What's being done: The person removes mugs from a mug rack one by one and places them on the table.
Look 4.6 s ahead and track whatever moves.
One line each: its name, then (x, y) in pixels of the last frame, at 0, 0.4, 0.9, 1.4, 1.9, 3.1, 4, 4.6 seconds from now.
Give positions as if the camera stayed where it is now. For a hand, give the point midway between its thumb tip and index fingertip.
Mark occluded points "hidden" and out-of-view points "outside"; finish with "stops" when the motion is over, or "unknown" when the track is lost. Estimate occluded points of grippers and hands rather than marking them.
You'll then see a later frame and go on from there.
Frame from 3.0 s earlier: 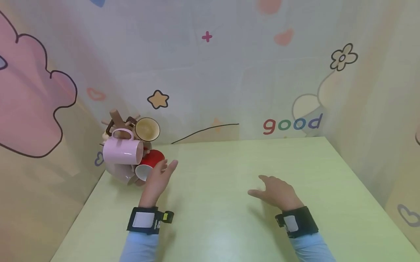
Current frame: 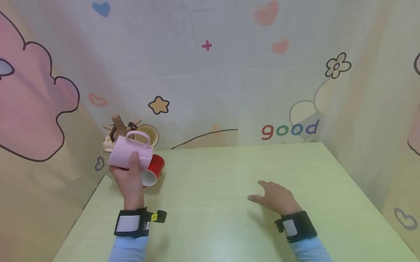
pink mug: (131, 154) (158, 149) (191, 152) (217, 161) (232, 174) (235, 179) (246, 175) (287, 161)
left hand: (134, 151) (163, 147) (195, 150) (219, 162) (232, 173) (236, 177) (217, 183) (210, 186)
right hand: (254, 188) (255, 188) (255, 188) (251, 185) (246, 184) (246, 189) (257, 180) (294, 168)

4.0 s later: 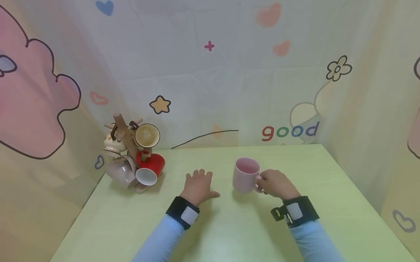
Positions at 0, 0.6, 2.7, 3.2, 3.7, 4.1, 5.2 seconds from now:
pink mug: (246, 175) (287, 163) hidden hidden (326, 167) stops
left hand: (218, 183) (210, 186) (208, 191) (209, 190) (209, 188) (205, 187) (175, 173)
right hand: (258, 181) (294, 170) unknown

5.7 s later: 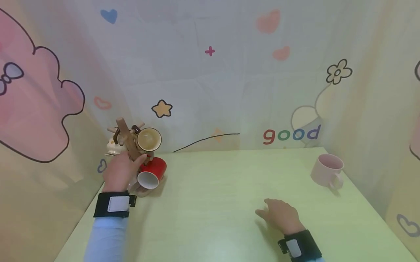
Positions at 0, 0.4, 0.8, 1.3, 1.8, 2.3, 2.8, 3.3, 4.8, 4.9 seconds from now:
cream patterned mug with brown handle: (115, 146) (115, 146) (115, 146) (115, 146) (115, 143) (121, 148) (123, 148) (123, 148) (129, 154) (129, 155)
wooden mug rack with hanging mugs: (134, 151) (134, 151) (134, 153) (134, 153) (141, 153) (145, 152) stops
left hand: (148, 157) (133, 144) (132, 145) (133, 145) (144, 144) (157, 142) (148, 139) (123, 136) (129, 142) (129, 142)

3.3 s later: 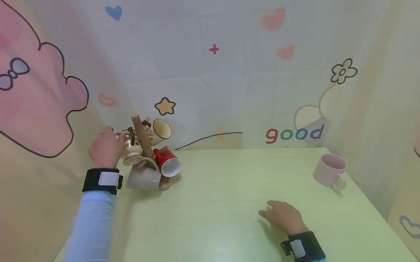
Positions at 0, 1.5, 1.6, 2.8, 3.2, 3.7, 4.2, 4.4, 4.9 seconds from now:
cream patterned mug with brown handle: (131, 148) (132, 150) (133, 151) (140, 155) (144, 156) (139, 155) stops
left hand: (127, 133) (133, 139) (132, 139) (138, 141) (140, 140) (130, 139) (129, 150) (135, 151) (140, 147)

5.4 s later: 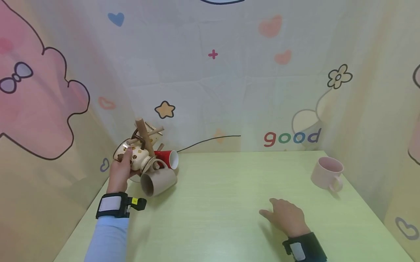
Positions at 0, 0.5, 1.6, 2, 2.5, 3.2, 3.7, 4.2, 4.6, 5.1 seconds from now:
cream patterned mug with brown handle: (134, 157) (127, 158) (135, 149) (155, 146) (182, 152) (212, 170) (229, 184) (241, 193) stops
left hand: (138, 150) (132, 150) (138, 142) (157, 140) (185, 146) (215, 164) (231, 178) (241, 188) stops

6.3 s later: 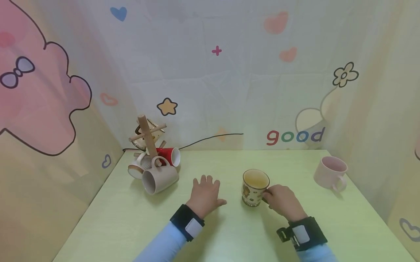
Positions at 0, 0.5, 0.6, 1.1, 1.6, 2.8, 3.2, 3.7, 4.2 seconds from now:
cream patterned mug with brown handle: (254, 188) (271, 180) (274, 178) (296, 169) (304, 169) (308, 169) stops
left hand: (223, 191) (216, 195) (216, 194) (215, 196) (215, 197) (216, 199) (216, 199) (214, 196) (209, 195)
right hand: (264, 193) (279, 186) (282, 184) (303, 177) (309, 174) (313, 174) (312, 173) (301, 186) (272, 197)

